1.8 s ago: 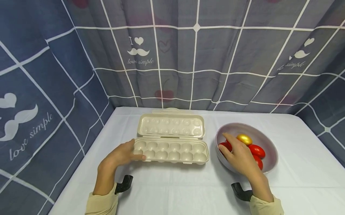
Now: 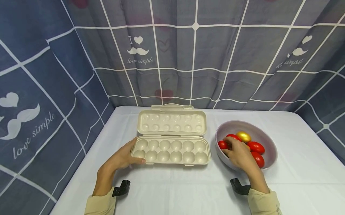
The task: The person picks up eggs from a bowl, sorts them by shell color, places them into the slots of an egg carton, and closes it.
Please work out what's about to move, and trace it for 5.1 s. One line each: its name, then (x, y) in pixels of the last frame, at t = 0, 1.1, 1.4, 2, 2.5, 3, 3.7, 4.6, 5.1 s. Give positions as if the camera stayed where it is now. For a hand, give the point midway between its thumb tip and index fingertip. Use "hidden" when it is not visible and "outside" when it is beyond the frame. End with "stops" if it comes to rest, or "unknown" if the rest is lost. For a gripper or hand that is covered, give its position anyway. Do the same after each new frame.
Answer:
red egg: (223, 145) (227, 140) (227, 137) (221, 130) (203, 136) (193, 141) (179, 146) (167, 144) (164, 143)
right hand: (222, 147) (226, 139) (228, 136) (221, 130) (202, 137) (193, 142) (177, 148) (164, 145) (162, 144)

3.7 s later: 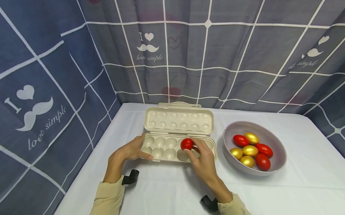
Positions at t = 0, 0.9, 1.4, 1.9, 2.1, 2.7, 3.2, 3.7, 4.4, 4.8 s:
red egg: (187, 145) (174, 142) stops
right hand: (185, 146) (171, 143) (169, 142) (169, 143) (169, 142) (171, 141) (186, 134) (212, 127) (233, 129) (238, 131)

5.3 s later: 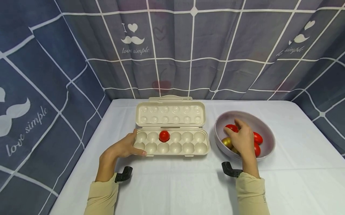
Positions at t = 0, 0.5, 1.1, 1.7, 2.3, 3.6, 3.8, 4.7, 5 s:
red egg: (232, 129) (228, 129) (222, 130) (222, 133) (223, 130) (219, 119) (211, 120) (188, 129) (185, 130)
right hand: (231, 124) (228, 128) (224, 129) (221, 132) (222, 129) (220, 117) (211, 118) (186, 129) (183, 131)

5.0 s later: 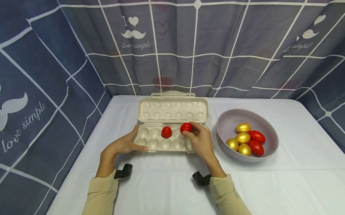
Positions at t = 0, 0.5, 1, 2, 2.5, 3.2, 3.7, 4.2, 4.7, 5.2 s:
red egg: (186, 128) (183, 130) (181, 131) stops
right hand: (184, 129) (181, 130) (178, 132) (177, 132) (176, 133) (177, 132) (183, 128) (210, 116) (234, 116) (244, 118)

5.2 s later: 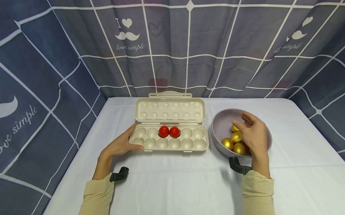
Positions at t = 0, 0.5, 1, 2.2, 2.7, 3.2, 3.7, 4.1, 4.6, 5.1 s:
red egg: (249, 135) (249, 135) (249, 135) (239, 133) (234, 135) (232, 135) (232, 135) (232, 134) (233, 133) (233, 126)
right hand: (238, 117) (246, 120) (249, 123) (239, 128) (233, 131) (232, 131) (231, 133) (231, 132) (233, 130) (233, 124)

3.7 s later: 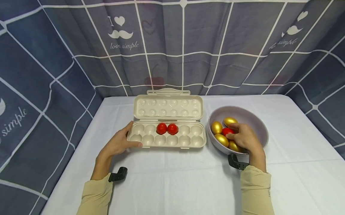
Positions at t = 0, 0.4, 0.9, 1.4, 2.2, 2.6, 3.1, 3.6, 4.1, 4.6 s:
red egg: (227, 133) (228, 132) (229, 130) (228, 124) (221, 121) (218, 119) (211, 116) (199, 118) (193, 120) (189, 122)
right hand: (227, 131) (228, 130) (229, 128) (230, 122) (221, 118) (220, 115) (213, 112) (200, 116) (192, 120) (188, 122)

